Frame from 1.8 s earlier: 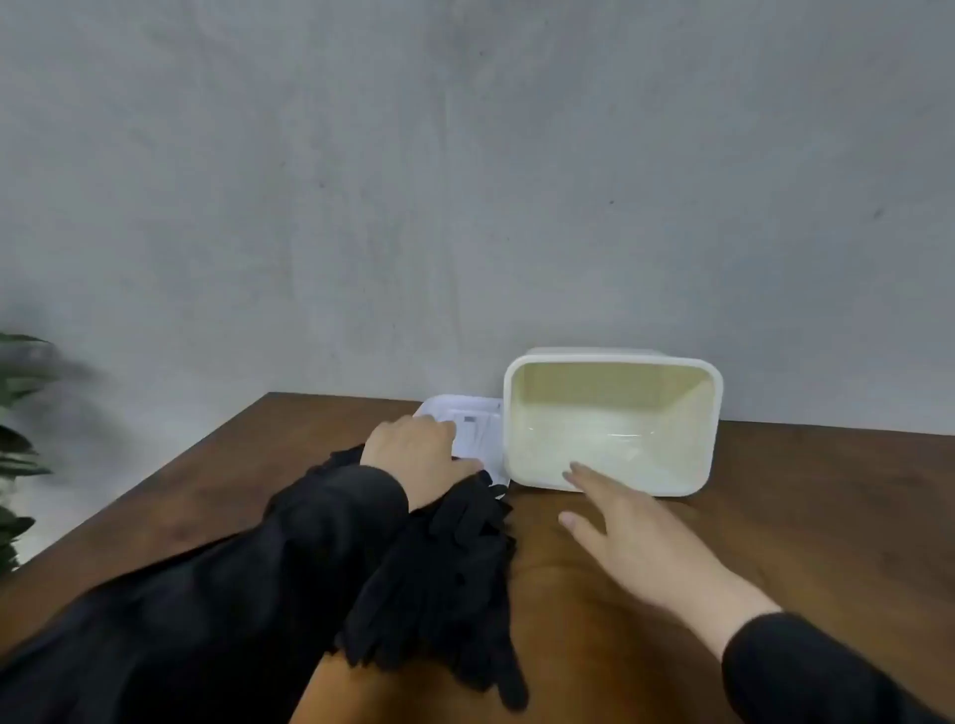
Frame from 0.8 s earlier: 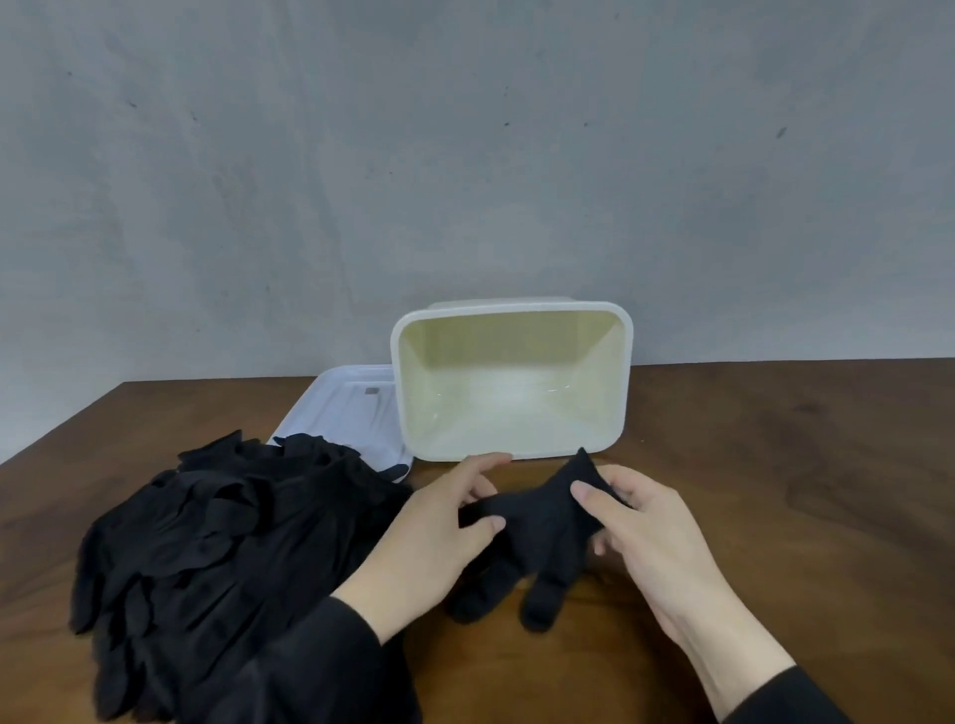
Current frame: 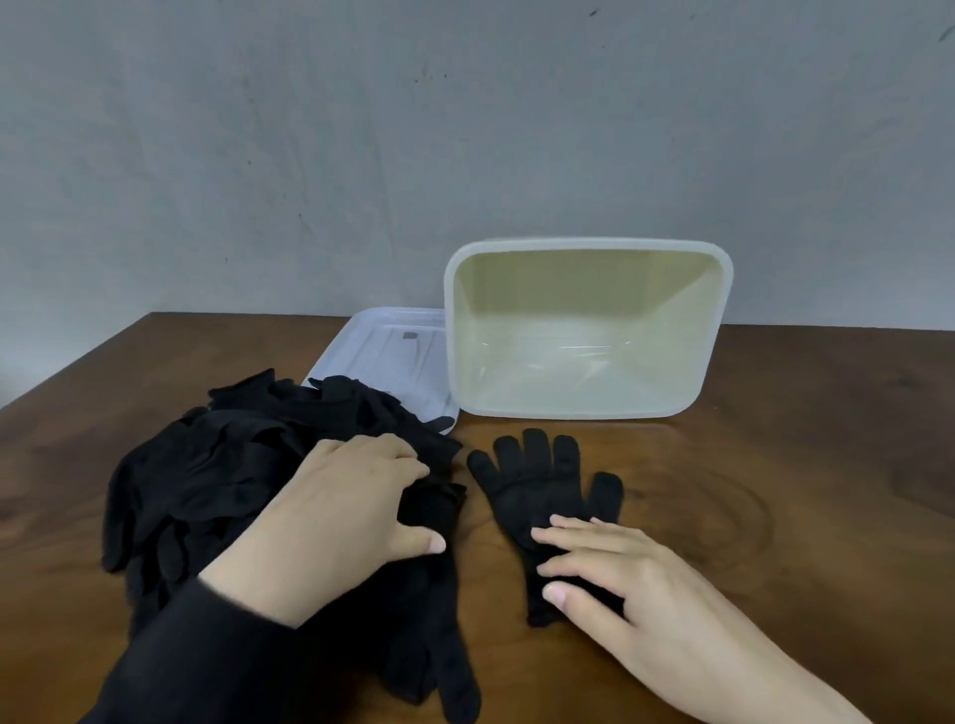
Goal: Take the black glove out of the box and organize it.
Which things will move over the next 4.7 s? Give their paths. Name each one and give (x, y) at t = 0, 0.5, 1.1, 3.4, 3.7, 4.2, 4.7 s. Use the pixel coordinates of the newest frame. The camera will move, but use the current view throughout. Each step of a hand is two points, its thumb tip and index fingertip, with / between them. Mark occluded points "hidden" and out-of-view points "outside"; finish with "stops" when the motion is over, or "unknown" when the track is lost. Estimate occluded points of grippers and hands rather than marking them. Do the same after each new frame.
black knit glove: hidden (381, 457) (526, 430) (725, 522) stops
black knit glove: hidden hidden (519, 537) (566, 471) (583, 345) (556, 503) (539, 501)
left hand: (455, 524)/(445, 443) (406, 424)/(414, 433) (428, 311)/(485, 306) (513, 471)/(534, 429) (439, 443)/(474, 434) (445, 448)/(477, 442) (507, 524)/(509, 537)
right hand: (556, 593)/(518, 561) (552, 574)/(528, 561) (590, 531)/(591, 440) (571, 368)/(590, 401) (609, 273)/(607, 287) (547, 582)/(529, 540) (549, 597)/(525, 569)

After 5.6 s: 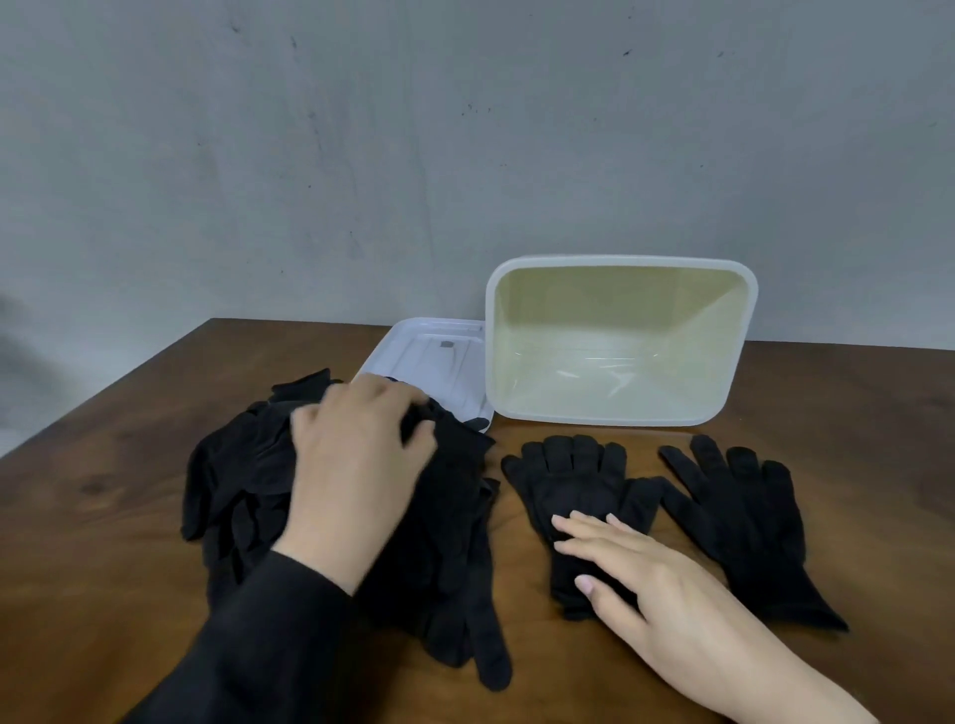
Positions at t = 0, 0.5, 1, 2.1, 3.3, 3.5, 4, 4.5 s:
black knit glove: hidden (330, 405) (580, 467) (786, 370) (768, 506) stops
left hand: (422, 424)/(421, 403) (326, 365)/(344, 363) (496, 388)/(534, 377) (619, 552)/(613, 489) (615, 546)/(615, 485) (617, 530)/(622, 486) (372, 396)/(387, 381) (327, 420)/(318, 418)
right hand: (573, 579)/(540, 534) (575, 574)/(545, 542) (601, 540)/(607, 452) (839, 347)/(802, 348) (749, 568)/(738, 551) (708, 539)/(681, 517) (592, 548)/(568, 528) (584, 553)/(566, 532)

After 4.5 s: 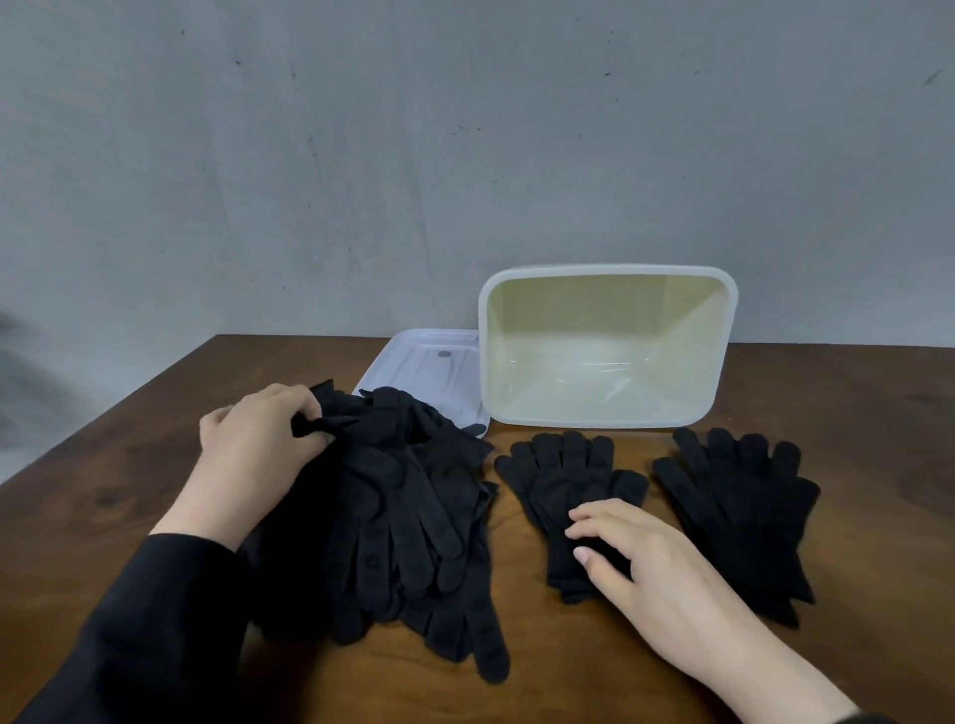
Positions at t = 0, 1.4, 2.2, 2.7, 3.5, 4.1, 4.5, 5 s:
black knit glove: (321, 425) (605, 494) (583, 494) (575, 516) stops
black knit glove: hidden hidden hidden (385, 468) (625, 483) (763, 401) (744, 499) (695, 508)
left hand: (328, 429)/(320, 426) (541, 461)/(523, 404) (533, 449)/(536, 445) (358, 423)/(365, 398) (592, 443)/(600, 403) (584, 529)/(592, 492) (589, 535)/(594, 490) (492, 424)/(498, 416)
right hand: (575, 549)/(558, 530) (610, 524)/(596, 512) (575, 561)/(559, 539) (575, 564)/(565, 548) (659, 423)/(654, 438) (796, 411)/(791, 406) (743, 567)/(729, 581) (587, 552)/(564, 539)

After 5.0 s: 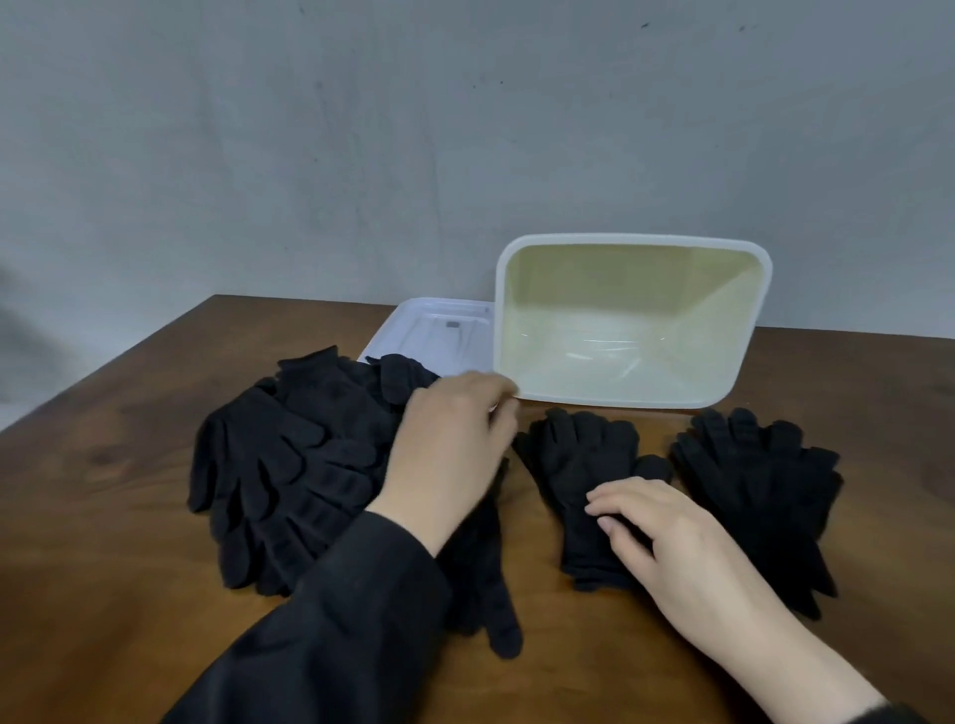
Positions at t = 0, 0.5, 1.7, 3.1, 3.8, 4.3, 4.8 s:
black knit glove: hidden (461, 443) (605, 429) (763, 481) stops
black knit glove: (331, 396) (331, 396) (331, 396) (331, 396) (340, 392) (495, 398) (563, 403)
left hand: (510, 397)/(515, 388) (450, 397)/(447, 387) (554, 411)/(572, 403) (459, 370)/(464, 367) (333, 361)/(331, 364) (472, 330)/(510, 332) (496, 334)/(559, 364)
right hand: (603, 531)/(580, 518) (601, 525)/(578, 514) (652, 358)/(655, 367) (584, 543)/(562, 533) (589, 540)/(573, 552) (650, 493)/(627, 450) (620, 324)/(626, 352)

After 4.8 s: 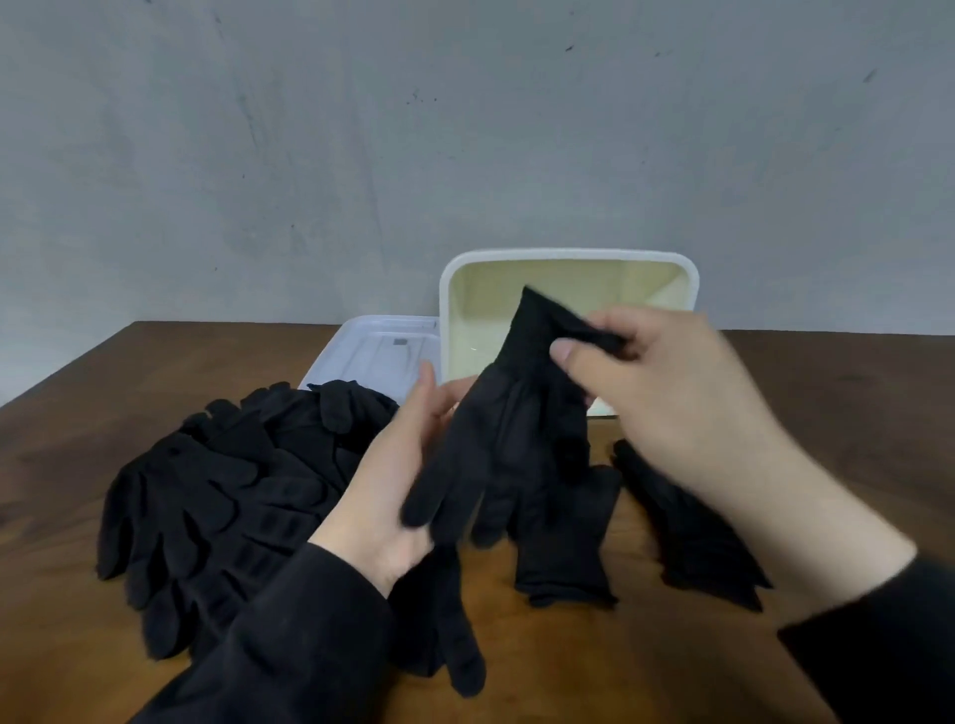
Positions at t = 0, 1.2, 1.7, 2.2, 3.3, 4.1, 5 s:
black knit glove: (507, 425) (546, 482) (542, 480) (542, 480) (542, 480) (542, 480) hidden
black knit glove: hidden hidden (371, 411) (426, 418) (564, 426) (568, 328) (527, 481)
left hand: (437, 357)/(505, 382) (524, 488)/(531, 475) (359, 397)/(362, 369) (389, 356)/(408, 351) (416, 388)/(433, 379) (405, 387)/(423, 380) (477, 441)/(473, 457)
right hand: (559, 343)/(566, 370) (560, 533)/(534, 529) (552, 552)/(531, 532) (563, 532)/(541, 519) (606, 339)/(583, 350) (606, 272)/(608, 280) (544, 552)/(522, 554)

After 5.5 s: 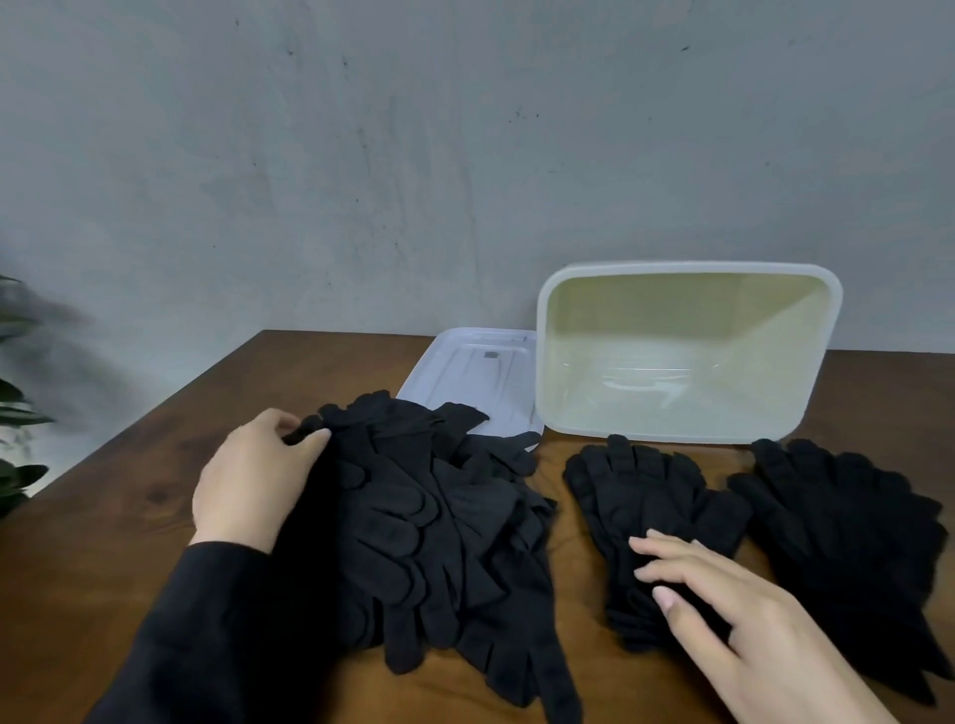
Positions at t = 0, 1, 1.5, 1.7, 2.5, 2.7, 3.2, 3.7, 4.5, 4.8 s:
black knit glove: (310, 470) (626, 465) (804, 466) (886, 375) (856, 531) stops
black knit glove: hidden (344, 528) (344, 528) (344, 528) (344, 528) (344, 528) (344, 528) (366, 536) (644, 514) (688, 496)
left hand: (326, 428)/(305, 428) (583, 433)/(612, 397) (678, 487)/(695, 467) (671, 522)/(679, 504) (621, 492)/(648, 480) (530, 436)/(541, 424) (378, 443)/(355, 481) (408, 497)/(368, 508) (561, 390)/(604, 407) (629, 453)/(619, 393)
right hand: (654, 603)/(625, 591) (780, 517)/(729, 494) (856, 400)/(831, 397) outside (732, 555)/(686, 522) (654, 586)/(624, 568) (652, 586)/(631, 581) (654, 586)/(636, 583) (678, 547)/(678, 521) (729, 501)/(708, 484)

